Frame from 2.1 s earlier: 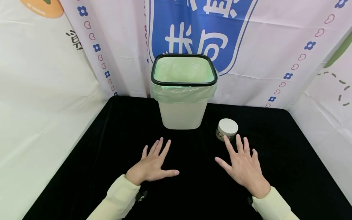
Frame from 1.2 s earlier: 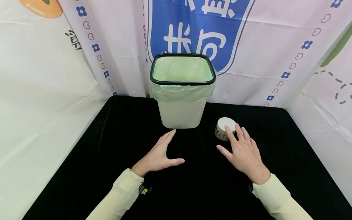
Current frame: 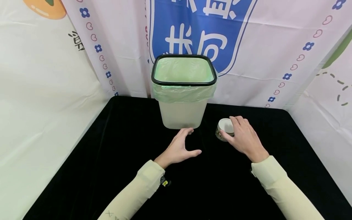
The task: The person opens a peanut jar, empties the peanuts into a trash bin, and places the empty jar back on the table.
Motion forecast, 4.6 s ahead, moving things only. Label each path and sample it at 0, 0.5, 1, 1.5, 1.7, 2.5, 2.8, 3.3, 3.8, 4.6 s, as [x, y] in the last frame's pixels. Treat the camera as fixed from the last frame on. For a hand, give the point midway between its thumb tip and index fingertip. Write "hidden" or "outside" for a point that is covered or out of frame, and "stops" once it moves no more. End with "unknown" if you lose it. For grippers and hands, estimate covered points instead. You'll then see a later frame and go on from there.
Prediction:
clear peanut jar: [224, 133] [224, 133] [224, 133] [224, 133] [224, 133] [223, 133] [222, 133] [218, 134] [214, 134] [209, 131]
white round jar lid: [227, 125] [227, 125] [227, 125] [227, 125] [227, 125] [225, 126] [225, 126] [221, 126] [217, 125] [211, 124]
left hand: [192, 139] [197, 138] [201, 135] [205, 134] [207, 134] unknown
right hand: [221, 123] [219, 121] [217, 121] [215, 121] [214, 122] [215, 124] [215, 124] [211, 125] [205, 124] [201, 122]

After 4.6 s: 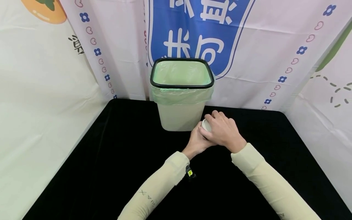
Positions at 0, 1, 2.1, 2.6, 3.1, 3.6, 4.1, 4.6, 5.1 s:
white round jar lid: [209, 125] [204, 125] [204, 127] [203, 128] [202, 129] [202, 130] [202, 130] [203, 128] [204, 128]
right hand: [199, 123] [197, 123] [195, 125] [194, 126] [192, 127] [191, 129] [191, 131] [196, 125] [198, 126]

